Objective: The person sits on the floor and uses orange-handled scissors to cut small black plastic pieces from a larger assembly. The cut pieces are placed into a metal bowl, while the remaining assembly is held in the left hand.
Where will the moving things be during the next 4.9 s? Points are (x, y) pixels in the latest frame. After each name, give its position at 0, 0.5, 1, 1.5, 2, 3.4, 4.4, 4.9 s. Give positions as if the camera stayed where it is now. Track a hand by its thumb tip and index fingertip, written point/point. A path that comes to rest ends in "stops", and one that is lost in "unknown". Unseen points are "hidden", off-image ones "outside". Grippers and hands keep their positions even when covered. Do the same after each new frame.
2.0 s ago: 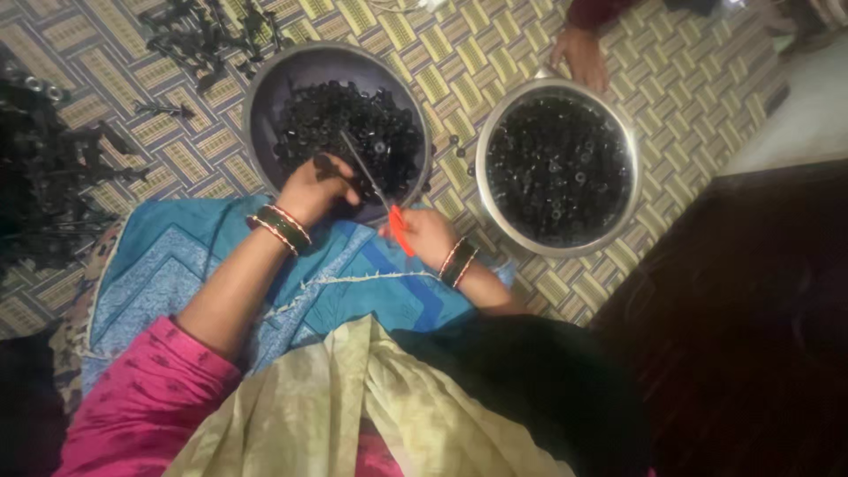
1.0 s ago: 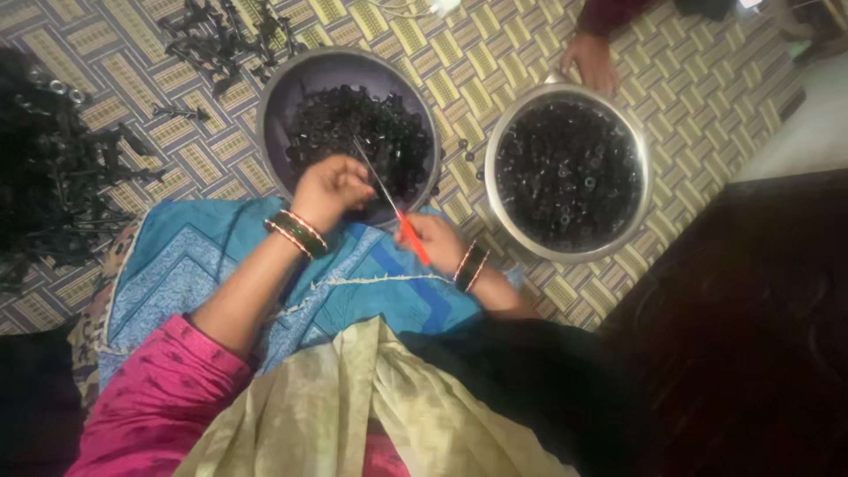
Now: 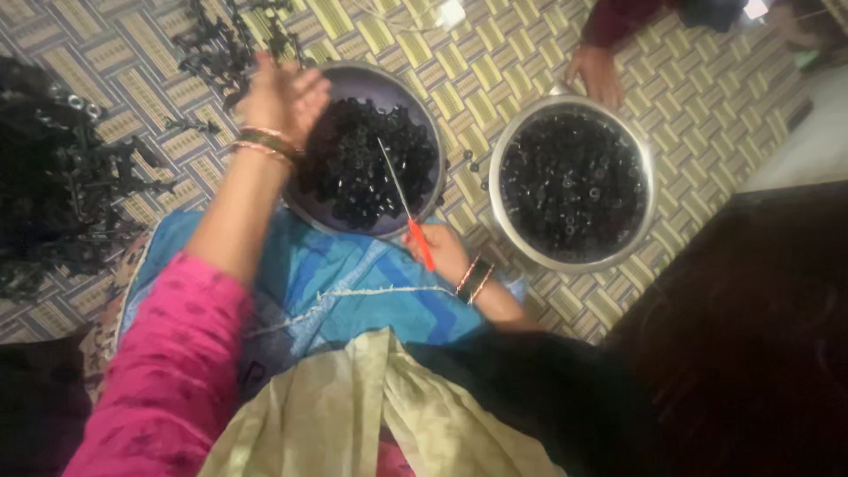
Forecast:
orange-handled scissors: (408, 217) (418, 213) (416, 164) (409, 210) (403, 211) (409, 207) (399, 217) (397, 218)
black plastic ring strip: hidden hidden (376, 172) (354, 164) (359, 171) (352, 172) (370, 199) (362, 205)
left hand: (280, 59)/(305, 65) (344, 111)/(335, 100) (385, 174)/(385, 168) (368, 162)/(366, 154) (374, 187)/(362, 169) (351, 176)/(351, 167) (368, 199)/(365, 188) (363, 207)/(360, 196)
right hand: (410, 242)/(406, 244) (418, 240)/(413, 241) (394, 192)/(397, 186) (409, 240)/(414, 234) (396, 240)/(414, 231) (407, 229)/(405, 236) (401, 244)/(403, 242) (400, 246)/(397, 245)

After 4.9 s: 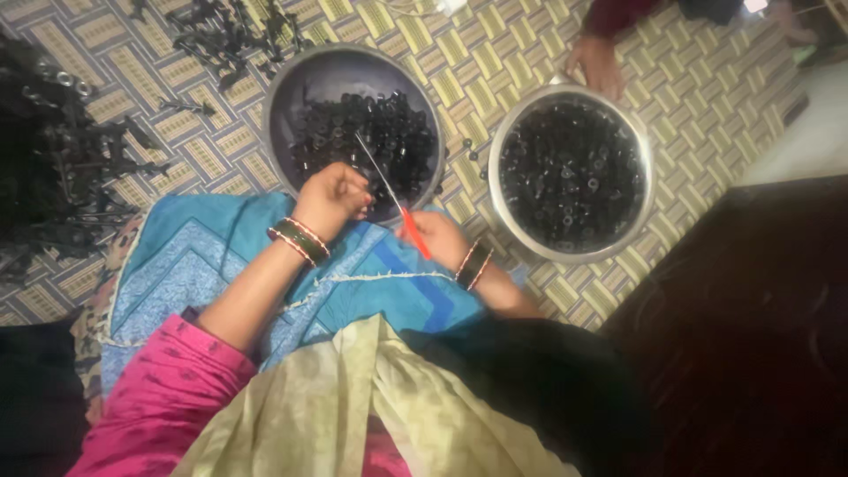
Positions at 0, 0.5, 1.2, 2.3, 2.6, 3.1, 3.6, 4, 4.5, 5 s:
orange-handled scissors: (400, 208) (416, 201) (434, 168) (433, 151) (417, 167) (403, 203) (399, 204) (399, 203) (406, 199) (438, 169)
black plastic ring strip: hidden hidden (352, 108) (387, 180) (377, 174) (355, 159) (357, 158) (364, 173) (365, 176) (393, 206)
left hand: (365, 196)/(362, 185) (288, 37)/(312, 47) (348, 127)/(345, 117) (389, 193)/(388, 169) (374, 183)/(376, 172) (373, 175)/(362, 151) (373, 173)/(357, 156) (381, 189)/(369, 171) (378, 200)/(371, 170) (388, 212)/(404, 187)
right hand: (402, 237)/(399, 235) (417, 226)/(412, 229) (408, 193)/(411, 201) (405, 181)/(407, 176) (412, 197)/(407, 198) (396, 232)/(414, 221) (398, 233)/(410, 233) (400, 227)/(402, 232) (406, 225)/(403, 227) (407, 197)/(410, 191)

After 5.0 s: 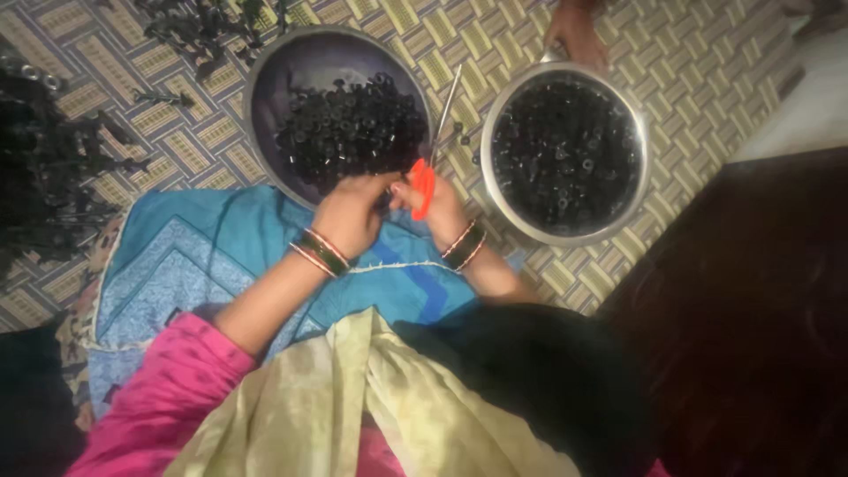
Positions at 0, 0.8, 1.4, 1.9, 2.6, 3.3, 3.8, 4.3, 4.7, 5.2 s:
orange-handled scissors: (431, 158) (391, 197) (390, 195) (389, 196) (400, 183) (412, 186) (418, 163) (410, 167) (394, 198) (394, 194)
black plastic ring strip: (387, 197) (344, 132) (355, 155) (359, 167) hidden hidden hidden hidden hidden hidden
black plastic ring strip: hidden hidden hidden hidden hidden hidden (335, 134) (349, 148) (349, 154) (351, 158)
left hand: (381, 205)/(396, 178) (341, 143)/(334, 128) (359, 166)/(353, 148) (361, 179)/(358, 161) (312, 102)/(309, 87) (314, 109)/(316, 102) (354, 143)/(340, 128) (358, 169)/(358, 152) (365, 169)/(359, 150) (368, 183)/(365, 154)
right hand: (400, 188)/(403, 182) (397, 225)/(400, 219) (386, 223)/(402, 224) (391, 224)/(389, 221) (400, 211)/(394, 217) (408, 210)/(403, 218) (395, 197)/(394, 199) (405, 198)/(401, 197) (385, 223)/(410, 212) (386, 223)/(409, 215)

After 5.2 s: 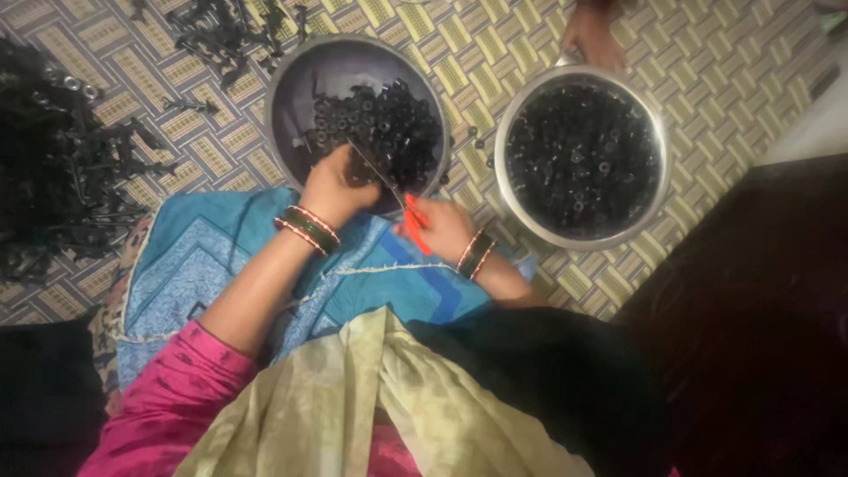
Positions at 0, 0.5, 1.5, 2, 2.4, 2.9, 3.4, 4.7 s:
left hand: (374, 189)/(371, 161) (371, 195)/(371, 172) (364, 174)/(357, 162) (367, 182)/(364, 168) (368, 189)/(366, 172) (274, 91)/(285, 101) (336, 129)/(348, 106) (374, 165)/(369, 148)
right hand: (392, 228)/(415, 220) (396, 227)/(405, 229) (395, 233)/(416, 225) (401, 235)/(407, 230) (402, 232)/(409, 232) (409, 223)/(403, 225) (414, 223)/(410, 226) (401, 216)/(412, 210)

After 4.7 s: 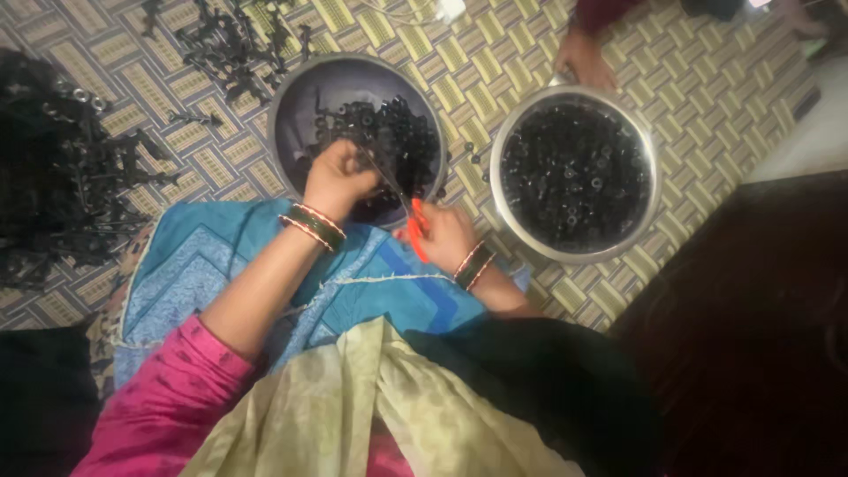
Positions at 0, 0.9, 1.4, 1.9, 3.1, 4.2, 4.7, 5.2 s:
black plastic ring strip: (363, 158) (365, 174) (341, 174) (365, 170) (364, 192) hidden hidden hidden
left hand: (377, 177)/(372, 160) (379, 199)/(379, 175) (359, 190)/(361, 173) (369, 180)/(364, 170) (369, 206)/(367, 192) (322, 123)/(324, 118) (311, 145)/(310, 116) (325, 124)/(327, 123)
right hand: (402, 228)/(413, 222) (395, 236)/(413, 232) (403, 232)/(401, 234) (395, 240)/(419, 236) (403, 231)/(401, 232) (409, 240)/(404, 242) (408, 234)/(404, 239) (406, 236)/(414, 247)

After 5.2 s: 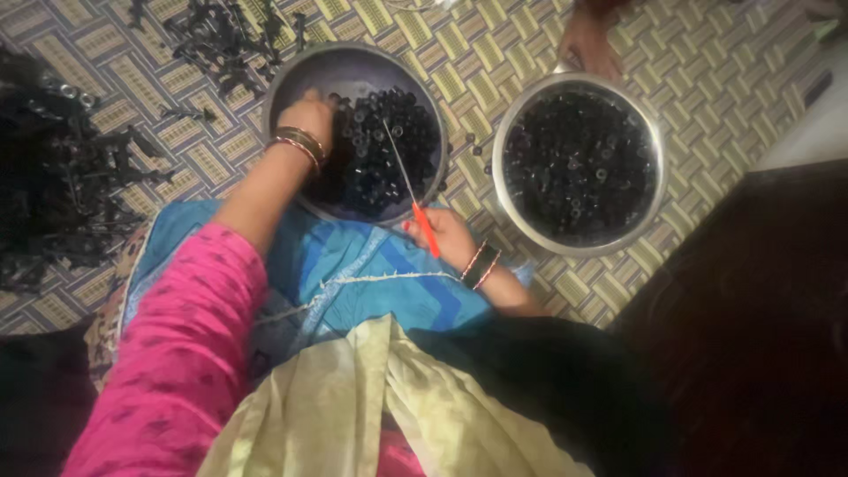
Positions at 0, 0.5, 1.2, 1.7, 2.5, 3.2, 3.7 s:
orange-handled scissors: (413, 199) (413, 197) (415, 198) (414, 200) (419, 161) (434, 137) (398, 181)
black plastic ring strip: hidden hidden hidden hidden (337, 114) (387, 157) (350, 118)
left hand: (323, 115)/(324, 114) (309, 118)/(316, 115) (322, 103)/(310, 76) (307, 76)/(304, 72) (339, 128)/(333, 102) (392, 173)/(392, 160) (360, 138)/(356, 119)
right hand: (407, 225)/(415, 237) (408, 225)/(407, 232) (412, 225)/(411, 230) (409, 226)/(413, 236) (398, 195)/(400, 170) (406, 170)/(408, 168) (391, 212)/(411, 202)

